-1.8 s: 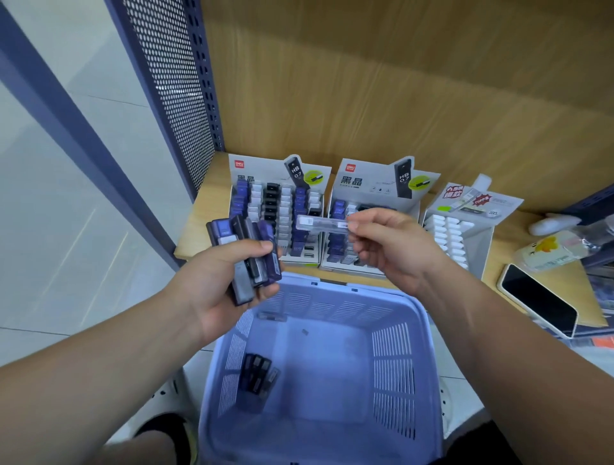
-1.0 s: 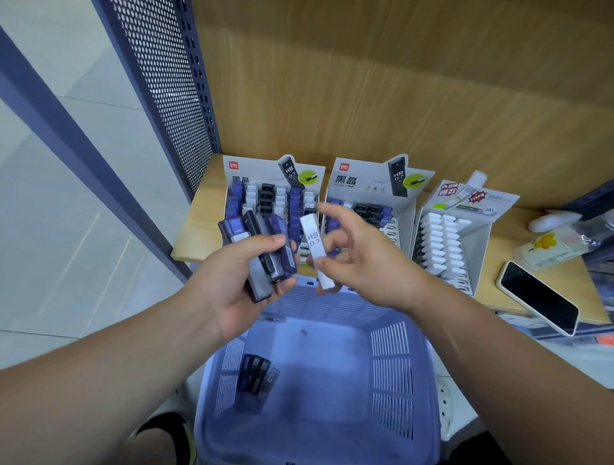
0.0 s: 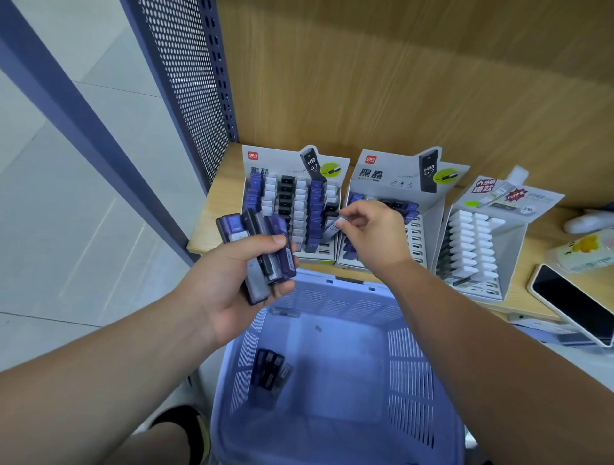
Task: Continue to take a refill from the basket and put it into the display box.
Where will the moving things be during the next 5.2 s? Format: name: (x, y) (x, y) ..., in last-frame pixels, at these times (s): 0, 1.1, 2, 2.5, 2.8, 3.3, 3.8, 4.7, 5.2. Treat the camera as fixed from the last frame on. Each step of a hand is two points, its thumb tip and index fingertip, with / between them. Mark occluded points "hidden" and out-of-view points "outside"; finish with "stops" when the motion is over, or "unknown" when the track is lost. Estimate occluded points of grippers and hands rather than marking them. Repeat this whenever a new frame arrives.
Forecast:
bunch of lead refill cases: (257, 253) (259, 253) (373, 279) (371, 256) (365, 245) (370, 236) (372, 235) (391, 248) (380, 232)
translucent white refill case: (332, 229) (331, 229) (347, 226) hidden hidden hidden hidden hidden hidden
purple refill case: (283, 245) (285, 245) (401, 286) (439, 215) (420, 215) (413, 215) stops
purple refill case: hidden hidden hidden (390, 254) (384, 243) (387, 234) (390, 232) (424, 239) (430, 211)
left hand: (289, 241)/(289, 228) (292, 241)/(287, 229) (414, 287)/(412, 268) (403, 253)/(404, 252) (396, 240)/(391, 239) (399, 229)/(394, 231) (403, 230)/(400, 231) (428, 246)/(421, 236) (413, 226)/(409, 216)
right hand: (341, 222)/(341, 216) (341, 224)/(338, 218) (398, 261)/(399, 260) (450, 208)/(450, 201) (430, 212)/(422, 206) (423, 216)/(420, 214) (423, 208)/(416, 212) (428, 223)/(422, 217) (442, 209)/(442, 199)

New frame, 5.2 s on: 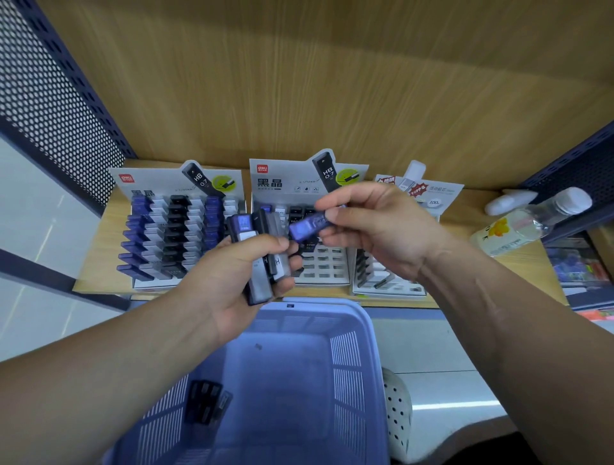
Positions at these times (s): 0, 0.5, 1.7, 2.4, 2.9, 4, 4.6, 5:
bunch of lead refill cases: (258, 255) (257, 259) (234, 261) (254, 277) (253, 263) (245, 265) (249, 260) (252, 261)
purple refill case: (311, 225) (306, 244) (329, 234) hidden hidden (325, 236) stops
translucent grey refill case: hidden hidden (251, 242) (285, 267) (308, 285) (343, 231) (340, 210) (339, 214)
left hand: (292, 244)/(292, 232) (289, 246)/(288, 239) (264, 248)/(266, 243) (289, 270)/(300, 257) (286, 253)/(291, 245) (275, 255)/(274, 249) (278, 253)/(278, 249) (281, 254)/(280, 249)
right hand: (325, 220)/(319, 211) (311, 250)/(303, 240) (336, 229)/(333, 225) (281, 246)/(282, 244) (309, 299)/(286, 252) (351, 221)/(343, 218) (350, 203)/(345, 198) (350, 212)/(346, 209)

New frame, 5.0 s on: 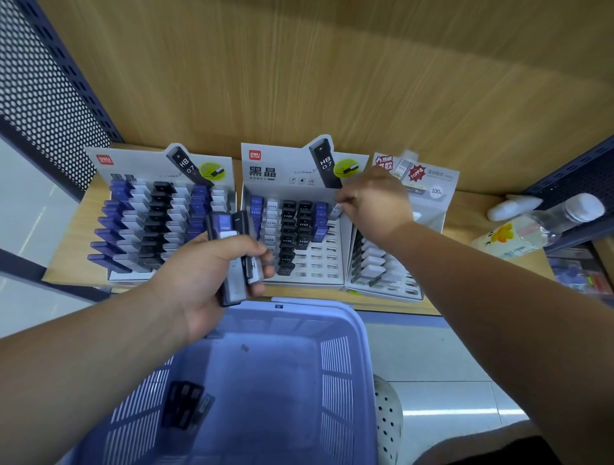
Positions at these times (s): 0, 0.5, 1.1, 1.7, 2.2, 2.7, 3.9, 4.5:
bunch of lead refill cases: (236, 256) (259, 266) (257, 266) (232, 253) (226, 259) (223, 259) (235, 261) (235, 264)
translucent white refill case: (252, 261) (280, 262) (313, 238) (360, 208) (340, 216) (338, 216) hidden hidden
black refill case: hidden hidden (272, 255) (248, 242) (242, 248) (239, 248) (284, 229) (290, 235)
left hand: (269, 249)/(268, 244) (298, 258)/(295, 242) (300, 265)/(303, 240) (273, 245)/(270, 232) (266, 251)/(264, 243) (262, 253)/(260, 244) (270, 253)/(286, 240) (277, 259)/(270, 245)
right hand: (347, 210)/(343, 206) (310, 190)/(315, 203) (320, 234)/(313, 219) (363, 195)/(351, 183) (346, 215)/(348, 207) (345, 210)/(345, 205) (300, 220)/(294, 200) (310, 225)/(305, 206)

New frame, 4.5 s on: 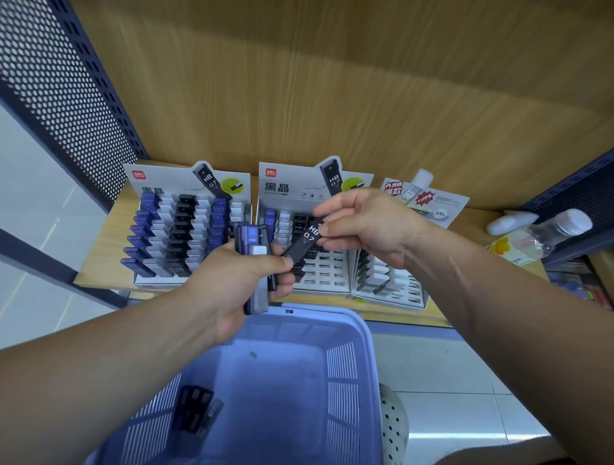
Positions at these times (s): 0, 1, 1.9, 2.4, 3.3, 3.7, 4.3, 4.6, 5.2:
bunch of lead refill cases: (254, 268) (249, 270) (252, 275) (217, 286) (218, 277) (225, 282) (235, 281) (232, 283) (214, 268)
black refill case: (303, 243) (311, 253) (308, 259) (304, 265) hidden hidden hidden hidden hidden
black refill case: hidden (269, 252) (305, 291) (345, 259) (311, 260) (308, 264) hidden hidden hidden
black refill case: hidden hidden hidden hidden (236, 267) (254, 270) (298, 285) (323, 269) (312, 273)
translucent white refill case: hidden hidden hidden (214, 300) (208, 289) (214, 301) (233, 303) (231, 299) (228, 274)
left hand: (292, 264)/(285, 251) (284, 261)/(280, 257) (296, 271)/(299, 265) (269, 268)/(260, 266) (249, 253)/(247, 256) (265, 261)/(269, 261) (280, 276)/(272, 265) (278, 270)/(265, 267) (239, 250)/(250, 248)
right hand: (320, 234)/(317, 217) (309, 249)/(306, 244) (300, 310)/(301, 278) (343, 241)/(339, 234) (317, 260)/(309, 254) (304, 251)/(304, 246) (302, 305)/(287, 262) (322, 269)/(310, 243) (319, 267)/(314, 261)

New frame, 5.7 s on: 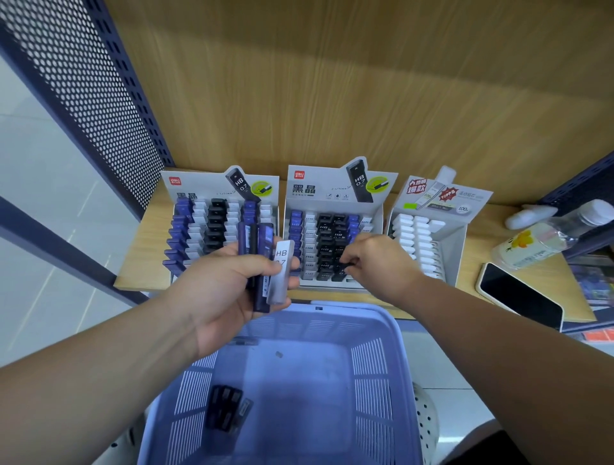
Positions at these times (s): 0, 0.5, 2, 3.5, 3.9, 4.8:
bunch of lead refill cases: (264, 268) (275, 263) (293, 248) (339, 273) (319, 251) (292, 261)
translucent white refill case: (280, 271) (293, 266) (370, 232) hidden hidden hidden
purple refill case: hidden hidden hidden (338, 249) (378, 205) (362, 240)
black refill case: hidden hidden hidden (343, 261) (316, 237) (289, 246)
purple refill case: hidden hidden hidden (345, 278) (323, 253) (295, 265)
left hand: (281, 267)/(288, 244) (300, 258)/(302, 244) (313, 222)/(317, 233) (348, 273)/(352, 262) (325, 246)/(333, 237) (299, 257)/(300, 250)
right hand: (348, 265)/(340, 260) (343, 262)/(331, 258) (380, 221)/(374, 221) (358, 240)/(363, 233) (391, 224)/(388, 205) (368, 235)/(365, 230)

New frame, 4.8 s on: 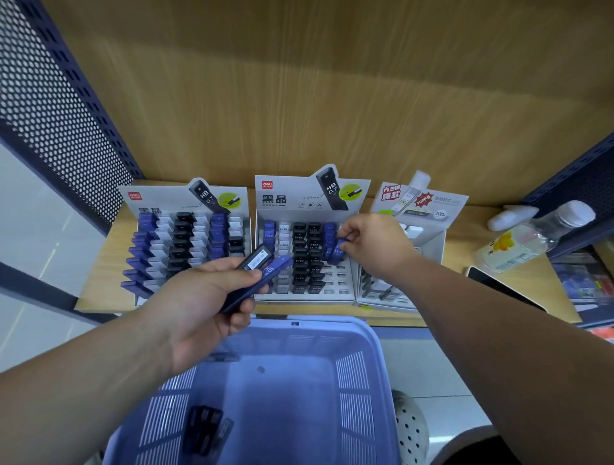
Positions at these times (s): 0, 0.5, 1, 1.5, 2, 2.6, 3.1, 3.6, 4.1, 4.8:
bunch of lead refill cases: (255, 279) (253, 277) (283, 290) hidden hidden hidden hidden hidden hidden hidden
purple refill case: (338, 249) (330, 256) (330, 258) (330, 259) (330, 261) (330, 261) (330, 261) (330, 261) hidden hidden
black refill case: (252, 263) (251, 263) (284, 278) (315, 281) (359, 270) (347, 247) (344, 248) (344, 250) hidden hidden
purple refill case: (259, 283) (256, 282) (286, 297) (307, 301) (296, 309) (257, 289) (248, 287) (252, 286) (255, 284) (277, 288)
left hand: (263, 274)/(264, 266) (256, 279)/(262, 267) (278, 295)/(295, 282) (311, 281)/(313, 280) (302, 286)/(307, 283) (250, 261)/(263, 264) (239, 260)/(251, 263) (244, 261)/(254, 263) (236, 263)/(231, 264) (147, 271)/(134, 243)
right hand: (344, 244)/(340, 239) (335, 250)/(331, 248) (293, 244)/(304, 267) (325, 311)/(315, 296) (359, 263)/(358, 252) (352, 242)/(350, 236) (349, 241)/(350, 237) (354, 244)/(350, 241) (292, 247)/(294, 241) (274, 270)/(270, 257)

